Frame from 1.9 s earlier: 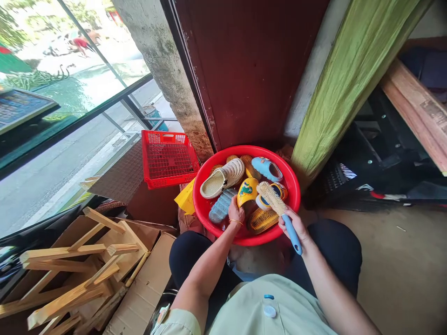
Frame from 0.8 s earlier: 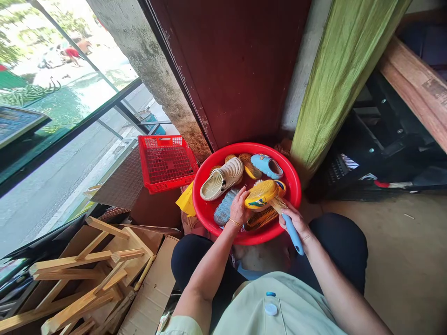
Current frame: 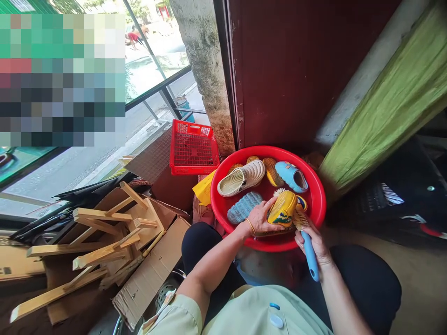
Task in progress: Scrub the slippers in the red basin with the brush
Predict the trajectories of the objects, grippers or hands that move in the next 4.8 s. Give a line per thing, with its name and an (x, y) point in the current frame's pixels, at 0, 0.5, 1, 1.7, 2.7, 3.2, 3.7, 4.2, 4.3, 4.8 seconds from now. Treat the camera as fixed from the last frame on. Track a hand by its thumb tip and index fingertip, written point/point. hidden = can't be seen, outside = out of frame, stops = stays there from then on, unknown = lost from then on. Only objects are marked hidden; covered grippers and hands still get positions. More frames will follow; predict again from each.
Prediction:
scrub brush with blue handle: (304, 232) (302, 227) (301, 220) (285, 223) (292, 214) (292, 235) (289, 229) (278, 223) (282, 225) (287, 223)
yellow slipper with green cartoon: (282, 209) (271, 198) (271, 203) hidden (260, 208) stops
left hand: (284, 232)/(278, 199) (275, 205)/(273, 198) (274, 206)/(274, 202) unknown
right hand: (302, 227)/(300, 214) (302, 224)/(301, 211) (302, 222)/(304, 212) (282, 228)/(275, 213) (288, 208)/(281, 200) (287, 227)/(279, 214) (284, 232)/(277, 218) (277, 220)/(272, 207) (278, 221)/(272, 209) (282, 214)/(278, 205)

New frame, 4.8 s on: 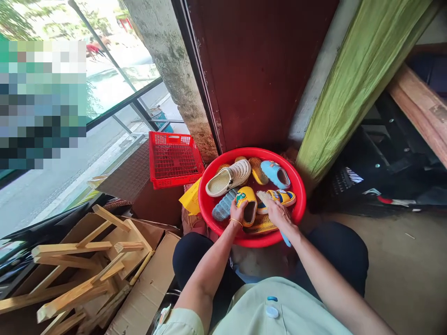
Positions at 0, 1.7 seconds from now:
scrub brush with blue handle: (275, 215) (264, 218)
right hand: (270, 208)/(265, 200) (254, 205)/(252, 205)

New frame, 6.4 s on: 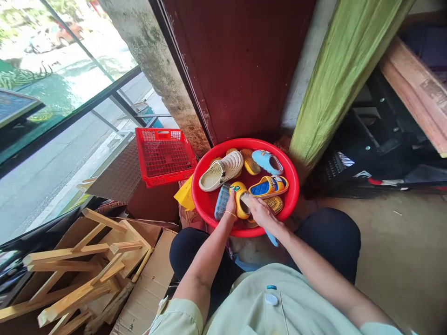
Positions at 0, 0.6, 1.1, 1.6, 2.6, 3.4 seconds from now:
scrub brush with blue handle: (258, 215) (272, 233) (286, 209) (287, 207) (295, 198) (293, 199)
yellow slipper with green cartoon: (240, 199) (241, 187) (241, 175) (240, 174) (210, 176) (209, 189)
right hand: (252, 208)/(247, 203) (262, 222)/(255, 215) (280, 203)/(275, 196) (279, 202)/(276, 195) (293, 192)/(292, 185) (292, 192)/(290, 188)

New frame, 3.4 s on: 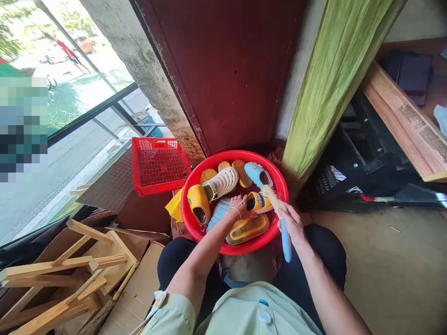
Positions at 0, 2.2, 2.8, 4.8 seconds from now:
scrub brush with blue handle: (280, 216) (254, 226) (255, 235) (254, 234)
yellow slipper with blue insole: (257, 203) (226, 214) (229, 217) (232, 208)
left hand: (255, 215)/(247, 196) (236, 201)/(235, 206) (238, 210)/(236, 212) (244, 217)/(243, 217)
right hand: (279, 209)/(278, 204) (248, 219)/(244, 208) (249, 235)/(244, 221) (250, 234)/(244, 220)

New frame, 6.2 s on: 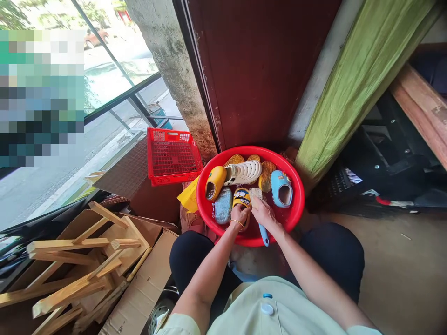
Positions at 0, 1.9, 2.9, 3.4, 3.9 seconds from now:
scrub brush with blue handle: (260, 213) (256, 228) (266, 214) (262, 206) (256, 231)
left hand: (250, 207)/(247, 207) (244, 196)/(240, 199) (247, 204)/(244, 204) (241, 199)/(244, 202) unknown
right hand: (255, 209)/(253, 198) (251, 228)/(246, 212) (265, 207)/(266, 199) (258, 199)/(256, 194) (250, 228)/(243, 215)

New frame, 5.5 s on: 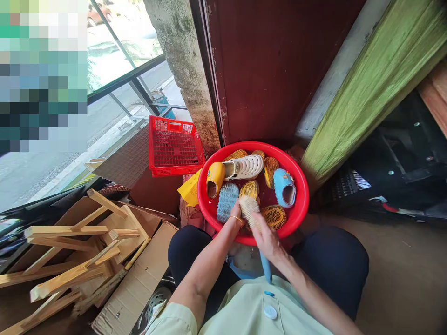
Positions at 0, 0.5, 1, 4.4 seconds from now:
scrub brush with blue handle: (258, 234) (268, 211) (260, 212) (262, 225)
left hand: (239, 197)/(248, 200) (253, 202)/(250, 204) (254, 199)/(255, 198) (241, 192)/(252, 195)
right hand: (256, 226)/(254, 211) (263, 205)/(274, 195) (255, 215)/(253, 204) (255, 218)/(253, 207)

